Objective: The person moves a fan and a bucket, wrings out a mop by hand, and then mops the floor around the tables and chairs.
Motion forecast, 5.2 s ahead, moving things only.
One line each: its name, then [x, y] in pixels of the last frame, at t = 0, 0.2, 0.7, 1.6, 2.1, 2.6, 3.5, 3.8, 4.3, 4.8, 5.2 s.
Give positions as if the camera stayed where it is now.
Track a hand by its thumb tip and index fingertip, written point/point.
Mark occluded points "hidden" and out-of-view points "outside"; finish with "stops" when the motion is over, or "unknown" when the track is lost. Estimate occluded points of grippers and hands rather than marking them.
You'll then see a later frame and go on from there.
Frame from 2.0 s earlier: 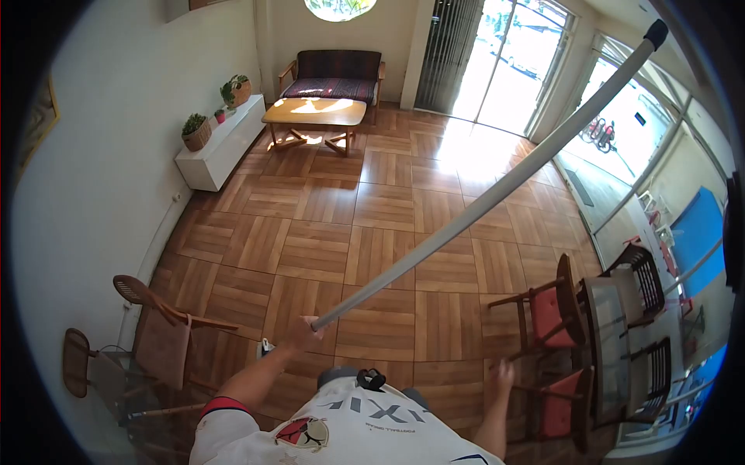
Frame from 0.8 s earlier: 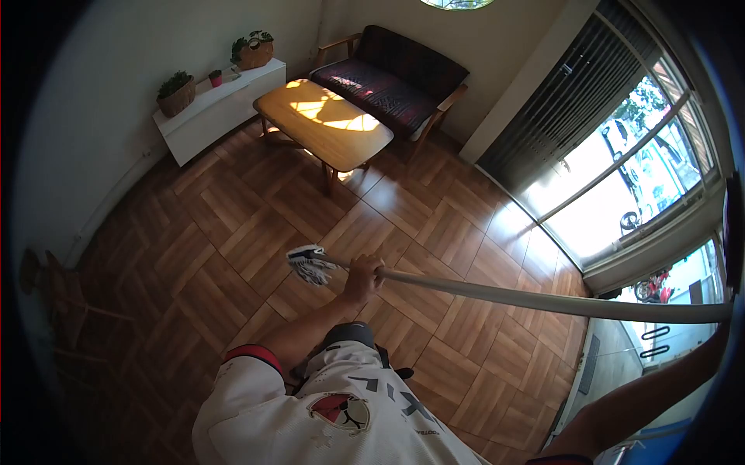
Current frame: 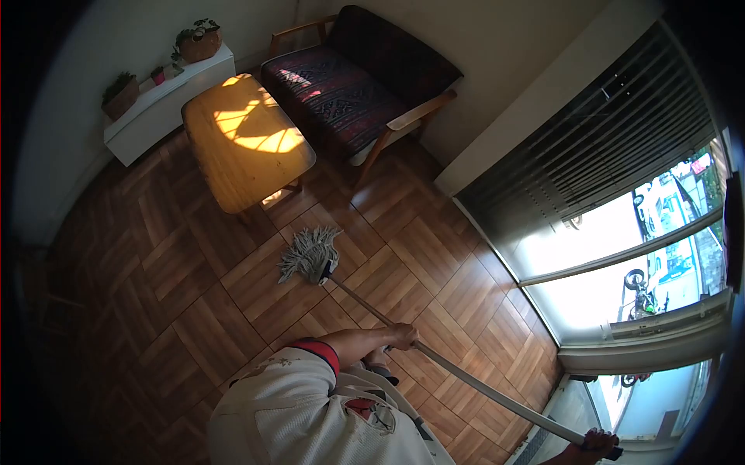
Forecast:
string mop with silver handle: [424, 349] [431, 282] [482, 241] [414, 177] [401, 184] [413, 215] [352, 163] [363, 162] [468, 252] [496, 274] [456, 192]
left hand: [410, 345]/[408, 341] [406, 288]/[403, 285] [496, 265]/[486, 269] [421, 198]/[421, 198] [416, 200]/[415, 201] [453, 240]/[450, 229] [422, 345]/[416, 351] [401, 259]/[393, 252] [482, 269]/[480, 270] [513, 280]/[511, 277] [490, 268]/[485, 257]
right hand: [616, 437]/[602, 446] [591, 332]/[588, 338] [630, 280]/[623, 283] [492, 230]/[492, 230] [477, 232]/[480, 234] [499, 271]/[501, 270] [388, 206]/[391, 214] [416, 225]/[421, 230] [558, 305]/[562, 306] [571, 328]/[572, 331] [487, 243]/[487, 247]

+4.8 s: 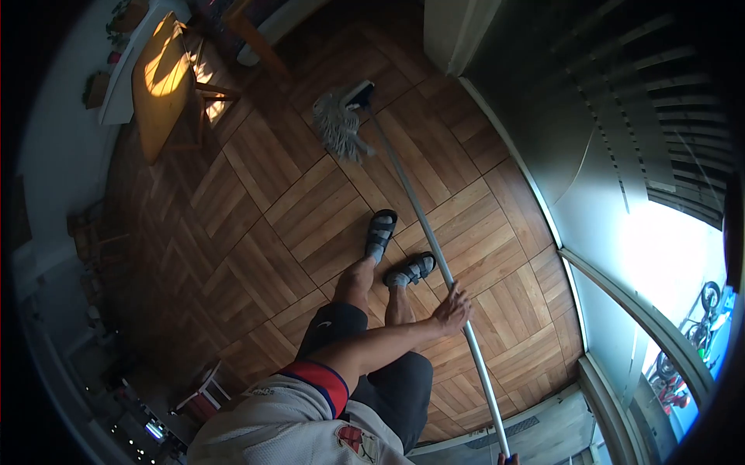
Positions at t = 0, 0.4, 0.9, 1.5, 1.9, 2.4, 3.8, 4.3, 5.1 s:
string mop with silver handle: [441, 263] [361, 80] [419, 127] [382, 102] [355, 24] [435, 176] hidden [556, 254] [291, 238]
left hand: [459, 295]/[464, 285] [395, 262]/[389, 236] [457, 271]/[454, 258] [433, 219]/[432, 212] [415, 180]/[412, 171] [437, 221]/[432, 216] unknown
right hand: [501, 442]/[507, 442] [425, 197]/[435, 201] [504, 255]/[507, 256] [472, 224]/[481, 227] [377, 52]/[377, 53] [535, 328]/[535, 326] unknown

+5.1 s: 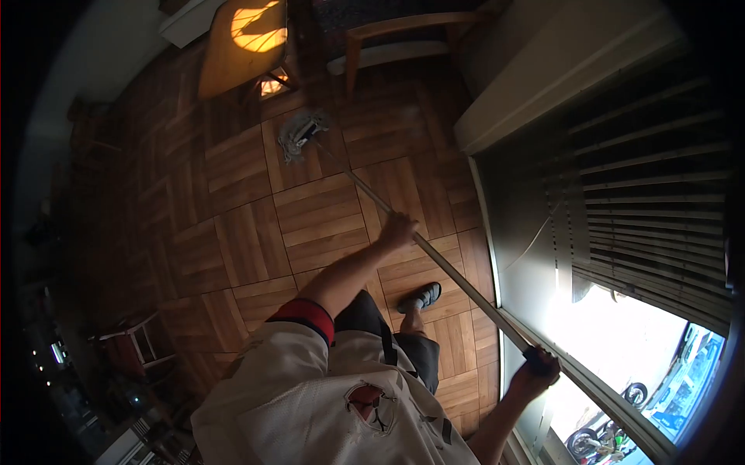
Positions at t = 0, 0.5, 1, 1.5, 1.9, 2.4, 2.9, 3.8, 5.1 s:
string mop with silver handle: [384, 207] [409, 309] [368, 304] [387, 438] outside [482, 444] outside outside outside
left hand: [412, 238]/[410, 231] [453, 351]/[444, 347] [375, 296]/[362, 294] [374, 415]/[372, 406] outside [470, 416]/[468, 411] outside outside outside
right hand: [557, 358]/[550, 362] outside [502, 424]/[491, 428] outside outside outside outside unknown

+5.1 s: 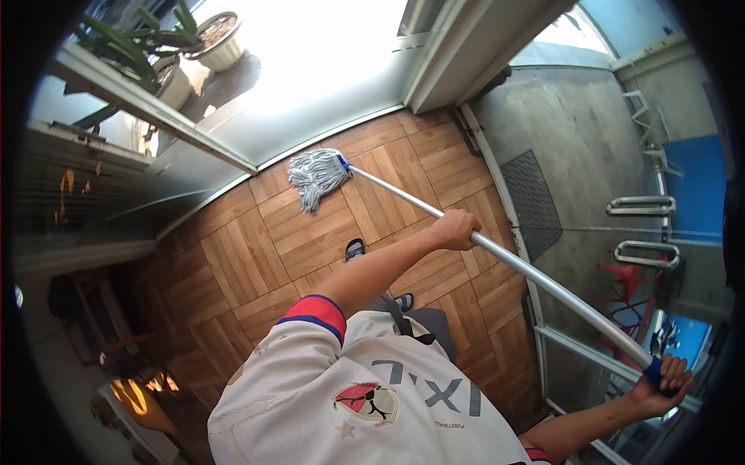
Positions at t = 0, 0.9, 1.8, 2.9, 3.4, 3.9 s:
string mop with silver handle: [480, 239] [554, 309] [586, 338] [532, 429] [534, 406] [512, 375]
left hand: [481, 240]/[466, 235] [525, 281]/[523, 275] [564, 335]/[562, 333] [507, 428]/[508, 424] [527, 395]/[526, 398] [515, 366]/[510, 376]
right hand: [689, 376]/[674, 389] [572, 412]/[567, 412] [618, 410]/[614, 415] outside [539, 393]/[534, 390] [525, 353]/[524, 350]

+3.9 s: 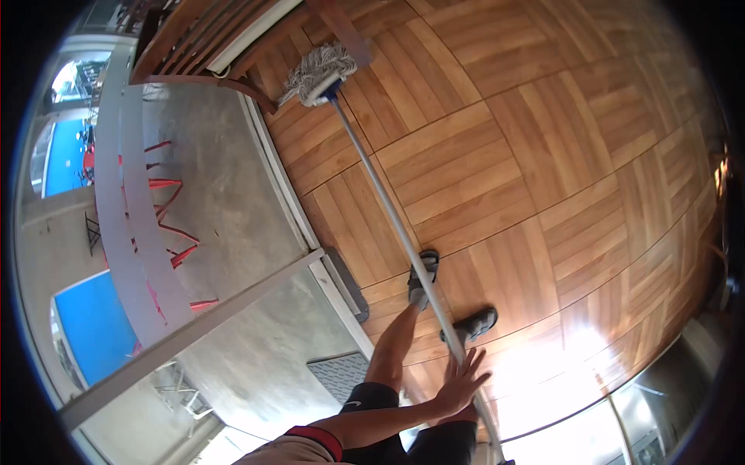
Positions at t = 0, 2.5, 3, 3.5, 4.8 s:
string mop with silver handle: [407, 246] hidden hidden [539, 143] [520, 43]

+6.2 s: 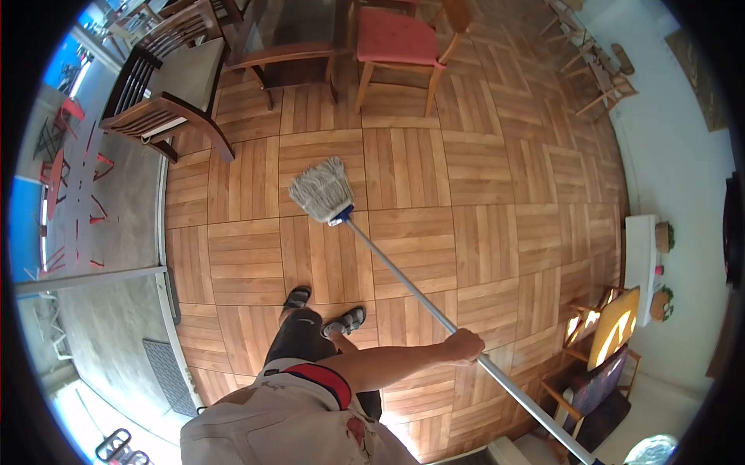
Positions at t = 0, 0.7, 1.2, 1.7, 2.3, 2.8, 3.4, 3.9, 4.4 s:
string mop with silver handle: [445, 321] [465, 157] [506, 96] [400, 136] [591, 165] [403, 164] [408, 193] [395, 219] [333, 316]
left hand: [479, 358]/[469, 354] [460, 166]/[459, 168] [543, 90]/[540, 95] [386, 165]/[373, 173] [620, 185]/[617, 185] [434, 170]/[432, 167] [452, 195]/[443, 192] [433, 213]/[430, 210] [335, 309]/[329, 308]
right hand: outside/[624, 461] [650, 225]/[645, 230] unknown

